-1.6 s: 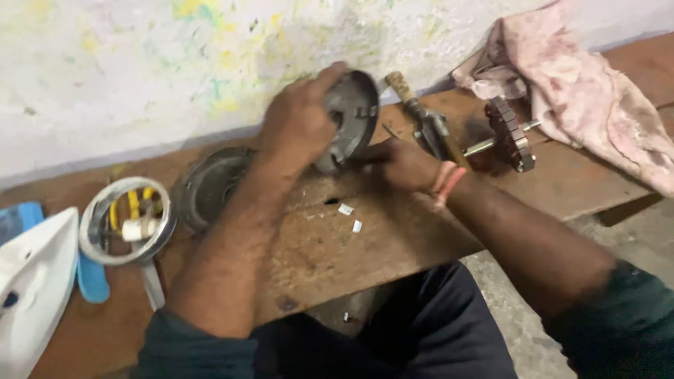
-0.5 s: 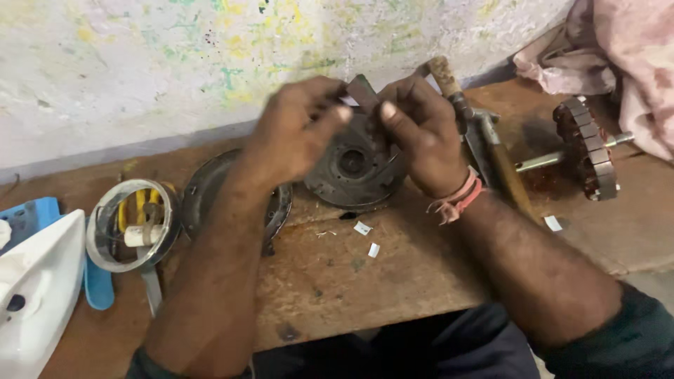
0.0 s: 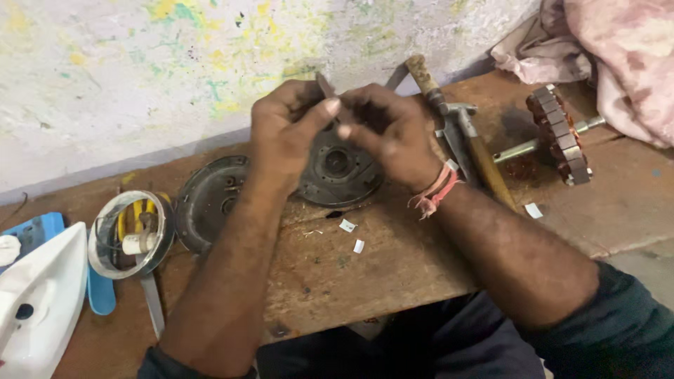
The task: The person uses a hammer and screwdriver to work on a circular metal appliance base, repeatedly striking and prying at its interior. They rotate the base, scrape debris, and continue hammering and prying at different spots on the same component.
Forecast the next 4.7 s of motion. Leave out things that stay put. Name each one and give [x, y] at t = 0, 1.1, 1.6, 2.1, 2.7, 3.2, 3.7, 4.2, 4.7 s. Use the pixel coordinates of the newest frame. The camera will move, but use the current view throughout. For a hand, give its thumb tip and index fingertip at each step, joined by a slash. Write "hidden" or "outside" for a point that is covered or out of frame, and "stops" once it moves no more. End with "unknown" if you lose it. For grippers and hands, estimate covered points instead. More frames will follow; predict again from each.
round dark metal motor housing with inner tabs: [337, 161] [341, 155] [335, 153] [328, 157] [328, 162] [335, 165] [331, 171] [330, 173] [336, 170]
dark piece of sandpaper: [327, 91] hidden hidden hidden hidden [318, 108] [333, 123] hidden hidden
left hand: [334, 104]/[333, 96] [336, 164]/[330, 150] [357, 166]/[332, 138] [357, 165]/[350, 146] [363, 178]/[342, 153] [300, 131]/[306, 125] [313, 133]/[313, 118] [300, 141]/[298, 131] [301, 148]/[300, 138]
right hand: [343, 131]/[344, 109] [369, 129]/[370, 115] [368, 126]/[369, 116] [372, 131]/[369, 118] [356, 135]/[357, 121] [359, 126]/[360, 95] [344, 131]/[355, 126] [338, 153]/[334, 141] [334, 148]/[340, 145]

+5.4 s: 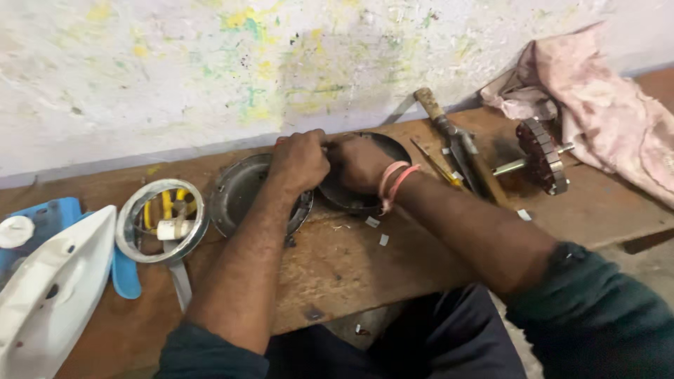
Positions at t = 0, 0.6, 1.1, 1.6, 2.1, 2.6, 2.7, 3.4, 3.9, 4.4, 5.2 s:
round dark metal motor housing with inner tabs: [364, 174] [368, 167] [369, 170] [367, 159] [376, 128] [368, 133] [366, 129] [346, 135] stops
dark piece of sandpaper: hidden [430, 113] [424, 136] [423, 124] [373, 172] [365, 173] [363, 169] [362, 160] [358, 170] [351, 172] [361, 160]
left hand: [320, 152]/[321, 145] [332, 152]/[328, 136] [347, 139]/[326, 122] [336, 129]/[332, 126] [351, 133]/[352, 96] [344, 134]/[338, 114] [342, 130]/[336, 106] [339, 122]/[315, 88] [322, 127]/[306, 107] [326, 121]/[312, 105] [323, 123]/[313, 108]
right hand: [345, 167]/[327, 158] [441, 123]/[437, 104] [410, 145]/[416, 131] [416, 131]/[415, 117] [377, 182]/[373, 161] [380, 194]/[368, 182] [379, 191]/[370, 177] [384, 180]/[364, 170] [360, 199]/[354, 186] [358, 190]/[348, 184] [365, 194]/[364, 180]

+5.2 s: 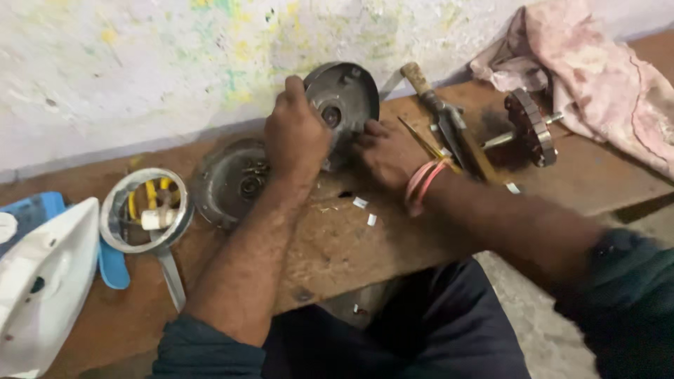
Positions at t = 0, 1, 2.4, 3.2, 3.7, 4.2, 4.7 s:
round dark metal motor housing with inner tabs: [337, 114] [343, 118] [337, 120] [346, 119] [346, 117] [351, 120] [345, 110]
dark piece of sandpaper: [353, 141] [341, 164] [336, 167] [340, 164] [343, 167] [365, 153] [379, 112]
left hand: [311, 103]/[300, 87] [313, 108]/[300, 90] [314, 110]/[300, 90] [319, 107]/[304, 87] [322, 109]/[307, 87] [327, 109]/[313, 82] [324, 102]/[319, 71]
right hand: [359, 176]/[357, 162] [342, 182]/[331, 171] [350, 189]/[342, 183] [345, 179]/[340, 176] [354, 179]/[347, 175] [382, 159]/[372, 148] [388, 126]/[384, 110]

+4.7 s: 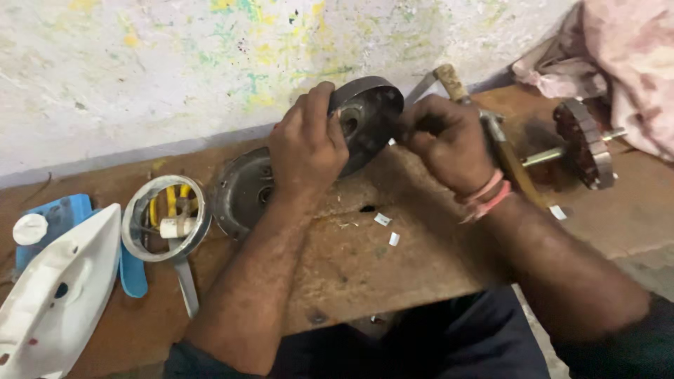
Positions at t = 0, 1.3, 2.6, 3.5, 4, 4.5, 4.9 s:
round dark metal motor housing with inner tabs: [358, 123] [345, 130] [353, 136] [372, 133] [373, 128] [373, 129] [371, 133]
dark piece of sandpaper: [398, 124] [362, 166] [396, 141] [374, 144] [370, 124] [369, 135] [373, 130]
left hand: [335, 113]/[328, 81] [322, 114]/[318, 73] [325, 102]/[319, 79] [349, 111]/[349, 80] [356, 108]/[353, 83] stops
right hand: [409, 140]/[404, 123] [370, 171]/[373, 166] [398, 126]/[399, 123] [396, 136]/[383, 120] [373, 159]/[363, 139] [376, 149]/[363, 131] [391, 134]/[369, 120]

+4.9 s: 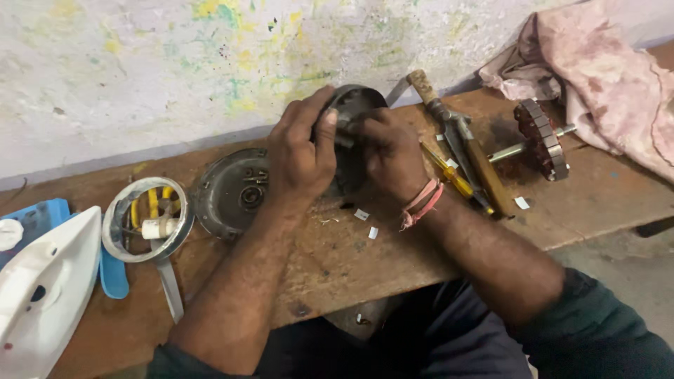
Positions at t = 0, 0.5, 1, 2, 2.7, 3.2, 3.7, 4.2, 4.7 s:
round dark metal motor housing with inner tabs: [350, 135] [349, 136] [352, 139] [365, 134] [369, 134] [366, 138] [339, 141] [351, 159] [346, 163]
dark piece of sandpaper: [352, 133] [350, 136] hidden hidden hidden hidden [359, 167] [385, 136] [362, 137]
left hand: [331, 110]/[329, 88] [336, 115]/[334, 91] [339, 120]/[339, 95] [341, 117]/[343, 94] [348, 119]/[348, 95] [347, 119]/[348, 97] [303, 107]/[304, 92] [322, 136]/[311, 114] [315, 142]/[307, 121]
right hand: [368, 136]/[347, 124] [356, 156]/[348, 139] [340, 151]/[336, 135] [336, 175]/[321, 148] [361, 124]/[365, 126] [356, 129]/[357, 126] [381, 144]/[381, 134] [377, 97]/[386, 100] [358, 142]/[354, 127]

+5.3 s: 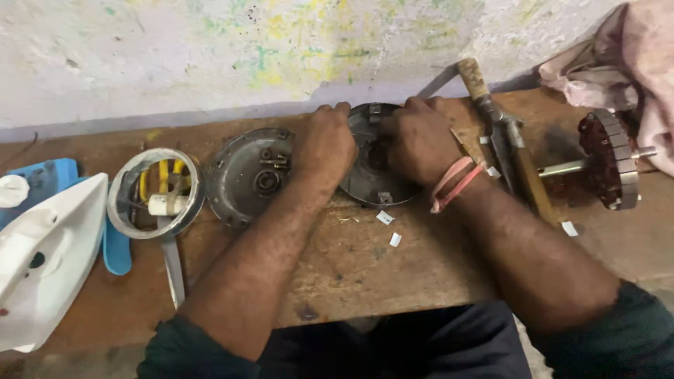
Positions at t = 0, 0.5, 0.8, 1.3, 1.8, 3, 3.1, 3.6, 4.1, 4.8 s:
round dark metal motor housing with inner tabs: [377, 155] [380, 155] [378, 157] [381, 153] [385, 169] [383, 158] stops
dark piece of sandpaper: [385, 131] [391, 125] [395, 122] [454, 192] [454, 192] [454, 192] [454, 192] [454, 192] hidden hidden
yellow and black screwdriver: [469, 154] [469, 154] [469, 154] [469, 154] [510, 180] [435, 83] [434, 89] [434, 82] [419, 103] [432, 91]
left hand: [340, 128]/[345, 114] [342, 129]/[347, 115] [341, 134]/[346, 113] [340, 132]/[341, 113] [387, 116]/[388, 71] [336, 133]/[347, 111] [336, 138]/[348, 113] [337, 136]/[351, 110] [342, 139]/[349, 116] [343, 137]/[349, 110]
right hand: [393, 148]/[382, 138] [409, 146]/[403, 145] [389, 129]/[390, 117] [503, 182]/[504, 166] [508, 180]/[505, 143] [400, 134]/[401, 122] [400, 133]/[403, 120] [404, 136]/[409, 128] [395, 138]/[398, 120] [401, 136]/[407, 126]

